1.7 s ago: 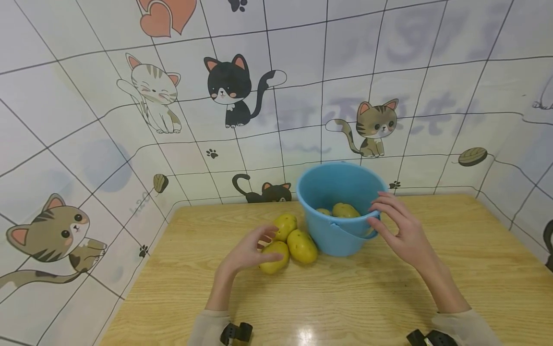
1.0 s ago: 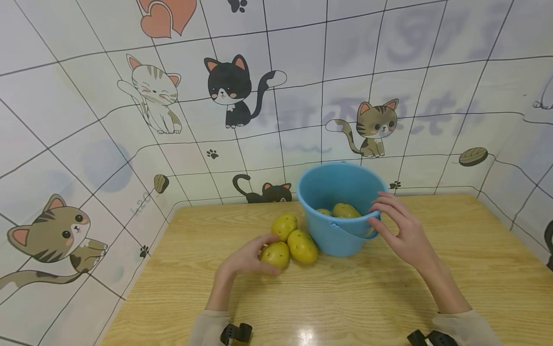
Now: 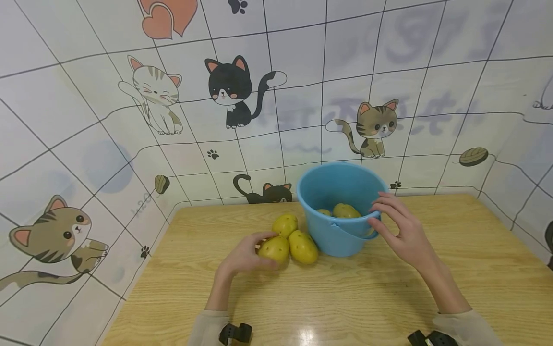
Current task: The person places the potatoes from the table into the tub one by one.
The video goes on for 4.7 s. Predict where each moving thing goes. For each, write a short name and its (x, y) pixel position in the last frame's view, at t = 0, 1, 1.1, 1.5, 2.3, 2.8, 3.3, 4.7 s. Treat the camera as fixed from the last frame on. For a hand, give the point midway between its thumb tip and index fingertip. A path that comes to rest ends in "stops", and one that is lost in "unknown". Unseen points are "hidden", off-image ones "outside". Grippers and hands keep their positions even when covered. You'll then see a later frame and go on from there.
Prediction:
yellow potato: (274, 251) (273, 225) (274, 225) (277, 218) (285, 207) (294, 200) (307, 193) hidden
left hand: (282, 250) (279, 224) (280, 222) (282, 216) (289, 205) (299, 197) (311, 190) (334, 195)

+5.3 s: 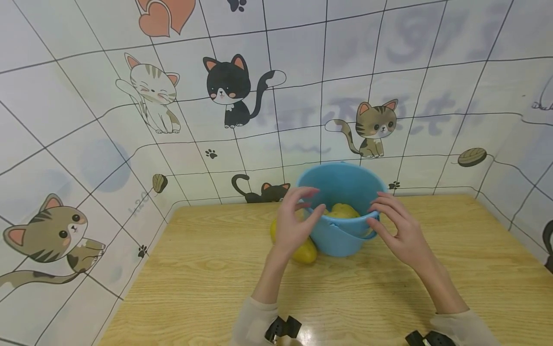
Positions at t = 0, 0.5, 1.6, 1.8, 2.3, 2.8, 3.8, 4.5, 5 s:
left hand: (325, 199) (314, 205) (292, 205) (290, 205) (285, 208) (283, 211) (285, 222) (281, 225) (280, 224)

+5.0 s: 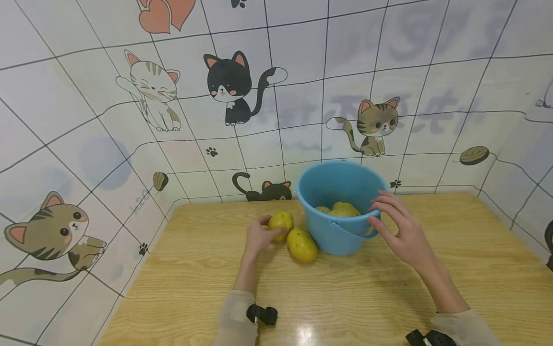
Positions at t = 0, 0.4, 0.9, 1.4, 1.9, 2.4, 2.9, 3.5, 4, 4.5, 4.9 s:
yellow potato: (281, 224) (278, 218) (277, 209) (277, 197) (279, 193) (288, 190) (305, 185) (326, 199) stops
left hand: (281, 222) (279, 218) (278, 210) (279, 200) (280, 194) (289, 191) (305, 187) (317, 188) (321, 192) (311, 196) (304, 199)

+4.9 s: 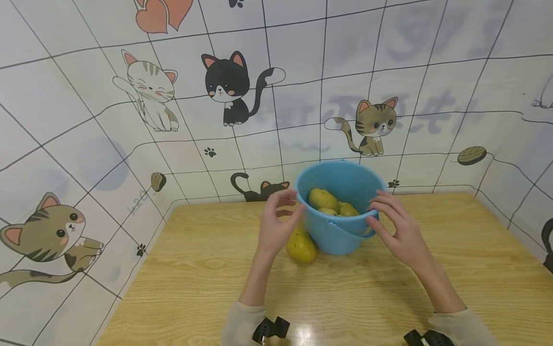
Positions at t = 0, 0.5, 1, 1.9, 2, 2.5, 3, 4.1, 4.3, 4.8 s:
yellow potato: (302, 246) (302, 246) (302, 246) (302, 246) (302, 246) (301, 245) (300, 246) (293, 243) (290, 238) (281, 222)
left hand: (303, 200) (298, 203) (299, 212) (301, 225) (302, 227) (304, 240) (303, 245) (298, 243) (296, 238) (286, 222)

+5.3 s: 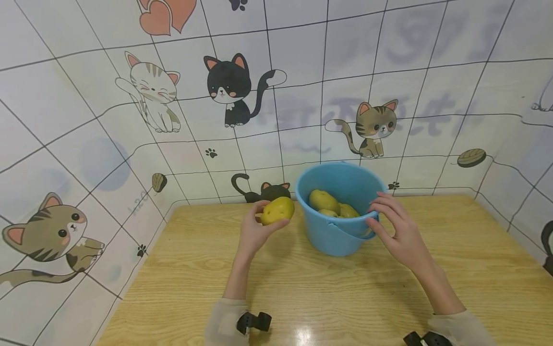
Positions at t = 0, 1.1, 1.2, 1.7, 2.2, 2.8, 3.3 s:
yellow potato: (277, 211) (283, 197) (287, 196) (303, 193) (314, 189) (350, 204) (350, 204)
left hand: (282, 212) (287, 197) (290, 196) (306, 193) (318, 189) (333, 192) (334, 198)

